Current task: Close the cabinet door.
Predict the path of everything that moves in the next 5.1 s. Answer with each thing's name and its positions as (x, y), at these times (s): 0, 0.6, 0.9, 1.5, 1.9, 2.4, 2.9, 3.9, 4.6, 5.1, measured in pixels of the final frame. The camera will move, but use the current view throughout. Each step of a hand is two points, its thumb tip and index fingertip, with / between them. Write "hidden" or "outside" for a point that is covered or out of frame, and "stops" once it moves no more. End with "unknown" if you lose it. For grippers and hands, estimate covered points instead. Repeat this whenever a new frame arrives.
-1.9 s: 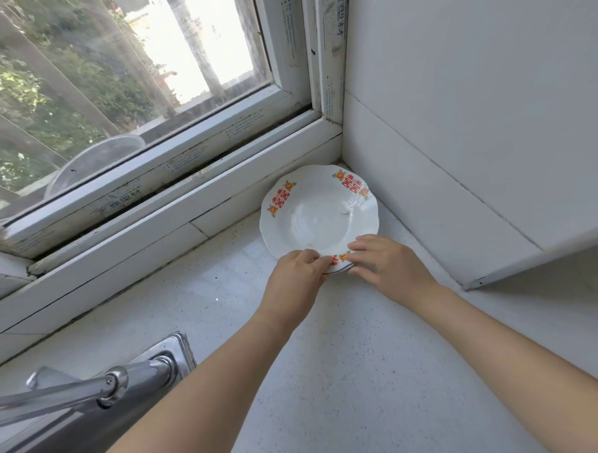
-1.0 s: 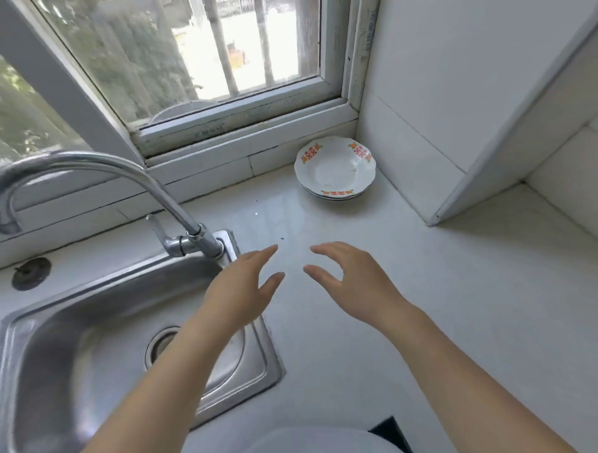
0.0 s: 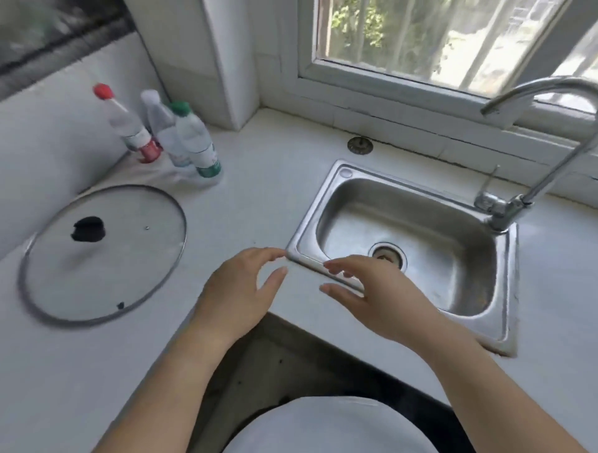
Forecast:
left hand: (286, 265)/(289, 246) (120, 322)/(119, 299) (28, 371)/(23, 352) outside outside outside outside outside outside outside
right hand: (318, 283)/(319, 260) (169, 307)/(166, 289) (80, 336)/(75, 321) outside outside outside outside outside outside outside

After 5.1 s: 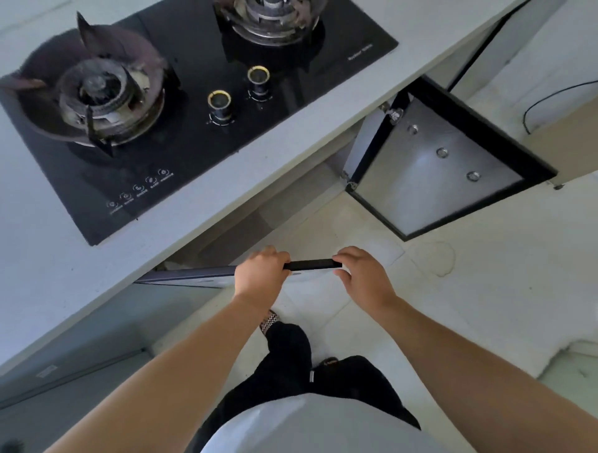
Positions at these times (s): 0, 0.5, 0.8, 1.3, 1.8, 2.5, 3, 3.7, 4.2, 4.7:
gray cabinet door with black edges: (243, 274) (240, 259) (240, 257) (230, 250) (235, 250) (227, 257) stops
gray cabinet door with black edges: (437, 168) (437, 168) (437, 168) (437, 168) (437, 168) (437, 168) (437, 168) (424, 166) (411, 174) (409, 180)
left hand: (286, 265)/(285, 261) (281, 244)/(275, 216) (290, 248)/(271, 212) (282, 236)/(262, 201) (278, 231)/(266, 195) (398, 176)/(402, 144) (542, 154)/(540, 140) (533, 129)/(531, 125) (513, 137)/(505, 138) (519, 128)/(496, 139)
right hand: (338, 270)/(334, 258) (325, 216)/(319, 212) (321, 205)/(316, 201) (309, 183)/(313, 172) (315, 173)/(323, 169) (463, 192)/(464, 179) (593, 173)/(590, 165) (577, 144)/(570, 143) (582, 142)/(579, 143) (576, 119)/(570, 118)

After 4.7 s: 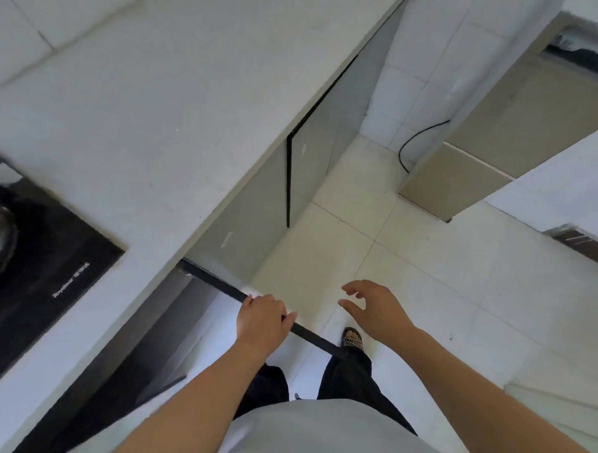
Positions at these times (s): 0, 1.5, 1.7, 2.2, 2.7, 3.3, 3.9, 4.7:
gray cabinet door with black edges: (136, 422) (136, 422) (136, 422) (136, 422) (136, 422) (136, 422) (136, 422) outside
gray cabinet door with black edges: (262, 310) (235, 338) (231, 341) (229, 339) (205, 324) (195, 323) (184, 326) (176, 323)
left hand: (293, 308)/(282, 316) (218, 393)/(203, 380) (213, 401)/(202, 397) (208, 412)/(200, 415) outside outside outside/(56, 440) outside
right hand: (340, 298)/(342, 286) (208, 353)/(188, 353) (201, 354)/(182, 359) (193, 362)/(187, 365) (160, 393)/(153, 385) (106, 415)/(101, 407) (92, 407)/(91, 394) outside/(43, 437)

